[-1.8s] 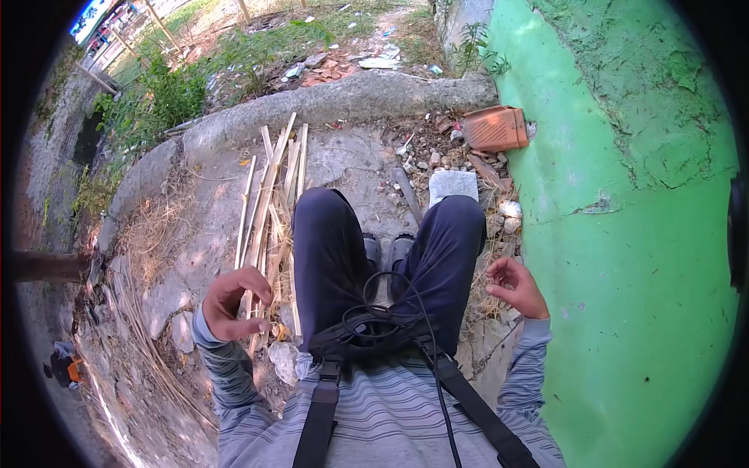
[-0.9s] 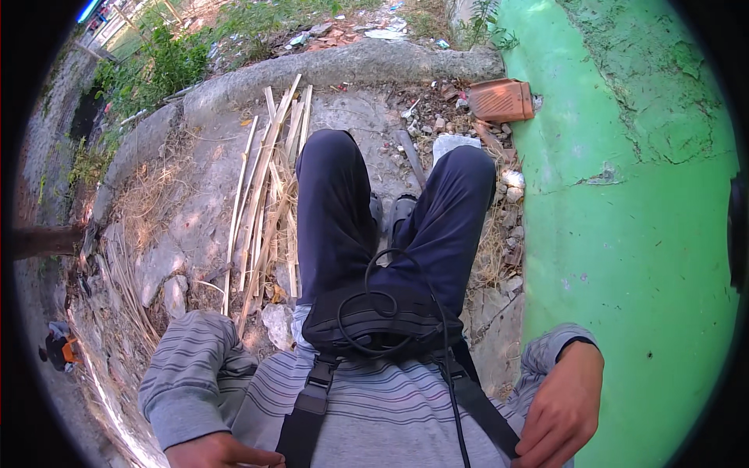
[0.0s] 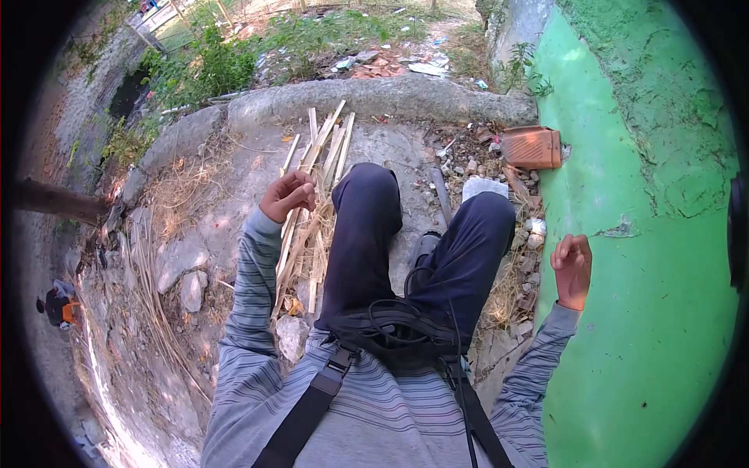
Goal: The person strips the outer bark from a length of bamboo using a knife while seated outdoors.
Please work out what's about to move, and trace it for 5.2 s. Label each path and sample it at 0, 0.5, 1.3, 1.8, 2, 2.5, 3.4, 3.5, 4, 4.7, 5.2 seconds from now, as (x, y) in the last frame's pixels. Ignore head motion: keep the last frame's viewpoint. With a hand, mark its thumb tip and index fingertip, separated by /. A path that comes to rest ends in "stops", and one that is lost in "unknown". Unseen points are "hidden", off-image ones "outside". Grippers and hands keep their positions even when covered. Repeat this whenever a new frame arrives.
long flat bamboo strip: hidden (297, 258) (306, 249) (300, 254) (298, 253) (279, 237) (314, 146) (318, 147) (330, 178) (328, 179) (322, 171)
left hand: (308, 187)/(311, 186) (327, 330)/(318, 327) (283, 299)/(274, 291) (275, 305)/(270, 303) (276, 306)/(269, 303) (243, 295)/(240, 295) (273, 188)/(265, 190) (282, 185)/(274, 187) (322, 186)/(313, 186) (330, 171)/(323, 173) (328, 166)/(323, 164)
right hand: (581, 258)/(573, 237) (471, 303)/(474, 298) (465, 306)/(471, 303) (455, 313)/(461, 311) (452, 313)/(458, 311) (446, 314)/(449, 312) (456, 253)/(459, 247) (455, 253)/(458, 246) (446, 249)/(450, 245) (448, 254)/(451, 251) (452, 247)/(455, 244)

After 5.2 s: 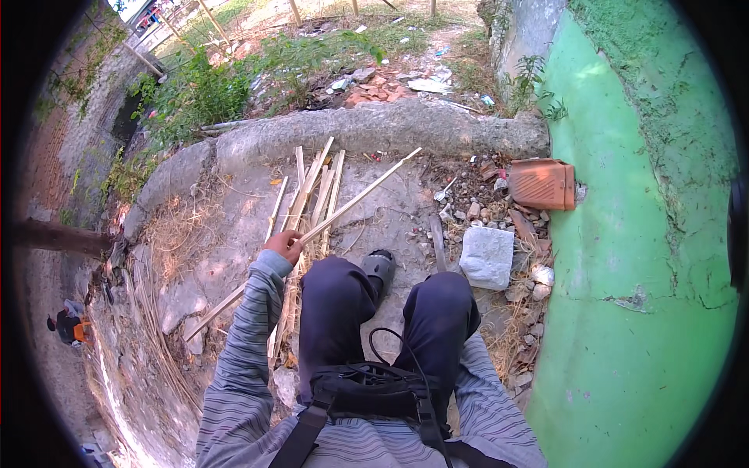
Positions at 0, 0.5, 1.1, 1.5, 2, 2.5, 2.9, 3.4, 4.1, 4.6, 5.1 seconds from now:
long flat bamboo strip: (303, 240) (307, 207) (317, 212) (315, 213) (324, 249) (342, 235) (331, 253) (282, 358) (263, 295) (284, 251) (301, 171)
long knife with wooden handle: (439, 246) (502, 241) (542, 220) (439, 170) (326, 204) (299, 191) (316, 150) (321, 153) (424, 224) (418, 242) (449, 222)
left hand: (303, 244)/(300, 238) (300, 219)/(298, 208) (327, 213)/(327, 206) (341, 209)/(338, 198) (370, 224)/(368, 217) (387, 230)/(387, 219) (399, 318)/(406, 311) (283, 368)/(240, 345) (237, 302)/(235, 290) (228, 251)/(216, 227) (256, 118)/(220, 113)
right hand: (451, 304)/(455, 300) (494, 287)/(494, 280) (523, 271)/(520, 264) (405, 254)/(424, 244) (302, 364)/(324, 304) (277, 386)/(294, 325) (277, 352)/(301, 316) (271, 377)/(294, 306) (440, 322)/(431, 287) (428, 320)/(426, 302) (434, 326)/(439, 307)

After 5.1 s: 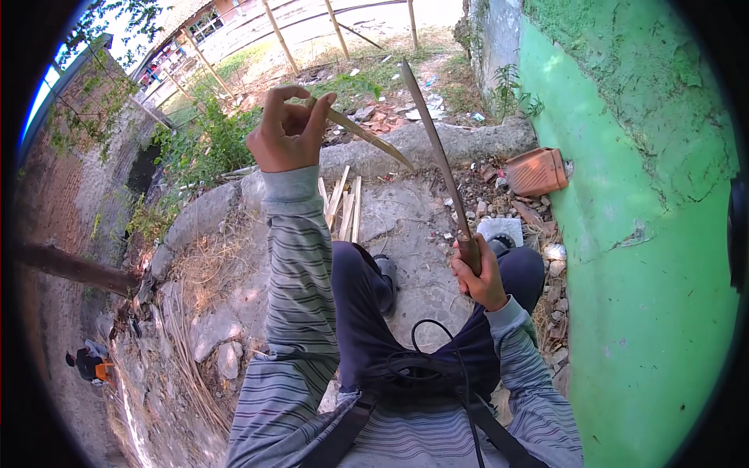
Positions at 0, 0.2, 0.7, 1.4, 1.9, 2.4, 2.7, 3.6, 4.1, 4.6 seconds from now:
long flat bamboo strip: (351, 126) (353, 119) (344, 117) (340, 129) (356, 163) (345, 173) (332, 170) (353, 164) (405, 140) (451, 138)
long knife with wooden handle: (446, 173) (449, 169) (423, 217) (417, 195) (425, 181) (397, 196) (400, 191) (411, 242) (428, 250) (438, 250)
thin bamboo bark sliver: hidden hidden hidden hidden hidden hidden hidden hidden (425, 139) (464, 156)
left hand: (327, 98)/(305, 96) (327, 83)/(306, 87) (304, 77)/(285, 82) (311, 94)/(294, 98) (312, 138)/(328, 143) (260, 136)/(289, 144) (195, 41)/(224, 55) (241, 9)/(261, 19) (246, 110)/(267, 96) (431, 207)/(428, 177)
right hand: (455, 263)/(456, 247) (458, 269)/(462, 252) (462, 293)/(469, 272) (448, 274)/(456, 257) (440, 245)/(443, 242) (416, 246)/(424, 238) (410, 239)/(415, 242) (416, 278)/(423, 283) (428, 271)/(429, 279) (433, 269)/(435, 280)

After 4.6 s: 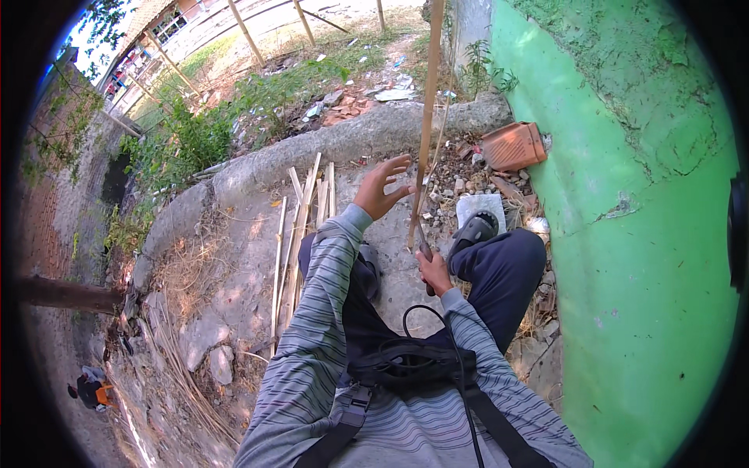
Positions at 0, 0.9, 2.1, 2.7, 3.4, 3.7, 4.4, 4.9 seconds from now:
long flat bamboo strip: (427, 117) (379, 141) (372, 146) (358, 148) (363, 143) (355, 146) (377, 150) (377, 145)
long knife with wooden handle: (420, 232) (408, 230) (412, 249) (402, 226) (413, 246) (412, 249) stops
thin bamboo bark sliver: (441, 135) (398, 120) (423, 131) (437, 131) (453, 132) (401, 142) (497, 121) (455, 120)
left hand: (412, 189)/(406, 158) (398, 175)/(387, 170) (391, 175)/(383, 171) (380, 172)/(372, 169) (385, 174)/(378, 169) (378, 169)/(369, 165) (390, 171)/(381, 167) (393, 173)/(384, 168)
right hand: (417, 252)/(420, 262) (411, 258)/(415, 267) (412, 270)/(416, 279) (409, 266)/(415, 271) (413, 268)/(417, 278) (412, 271)/(418, 281) (413, 267)/(412, 281) (410, 272)/(412, 280)

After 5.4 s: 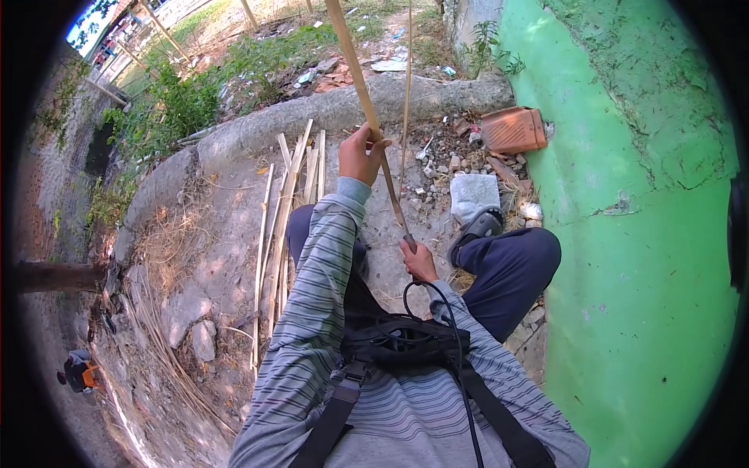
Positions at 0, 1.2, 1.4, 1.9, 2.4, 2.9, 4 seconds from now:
long knife with wooden handle: (400, 216) (398, 199) (405, 229) (404, 226) (407, 232) (407, 223) (405, 230)
thin bamboo bark sliver: (407, 94) (416, 97) (451, 103) (445, 98) (453, 123) (454, 106) (483, 148)

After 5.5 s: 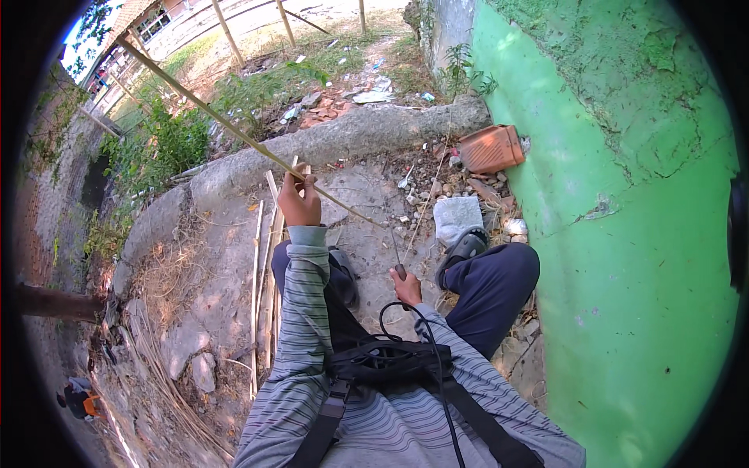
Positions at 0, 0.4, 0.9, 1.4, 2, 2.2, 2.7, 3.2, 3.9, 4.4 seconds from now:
long flat bamboo strip: (279, 160) (255, 183) (264, 172) (291, 163) (312, 155) (308, 164) (312, 166) (288, 165) (178, 244) (171, 327)
long knife with wooden handle: (396, 252) (406, 253) (418, 256) (415, 259) (412, 262) (412, 262) (411, 263) (394, 255) (388, 243) (397, 248)
thin bamboo bark sliver: (431, 193) (431, 193) (431, 193) (431, 193) (431, 193) (431, 193) (431, 193) (380, 183) (374, 176) (370, 179)
left hand: (310, 178)/(305, 168) (287, 178)/(283, 171) (296, 181)/(294, 166) (328, 182)/(331, 176) (347, 192)/(349, 189) (345, 193)/(348, 189) (353, 197)/(354, 194) (329, 189)/(331, 189) (196, 236)/(191, 234) (171, 324)/(169, 323)
right hand: (391, 270)/(396, 283) (397, 270)/(401, 283) (406, 274)/(407, 284) (404, 274)/(404, 280) (401, 275)/(401, 281) (401, 275)/(401, 281) (401, 276)/(401, 282) (390, 276)/(396, 285) (385, 265)/(390, 271) (392, 276)/(397, 280)

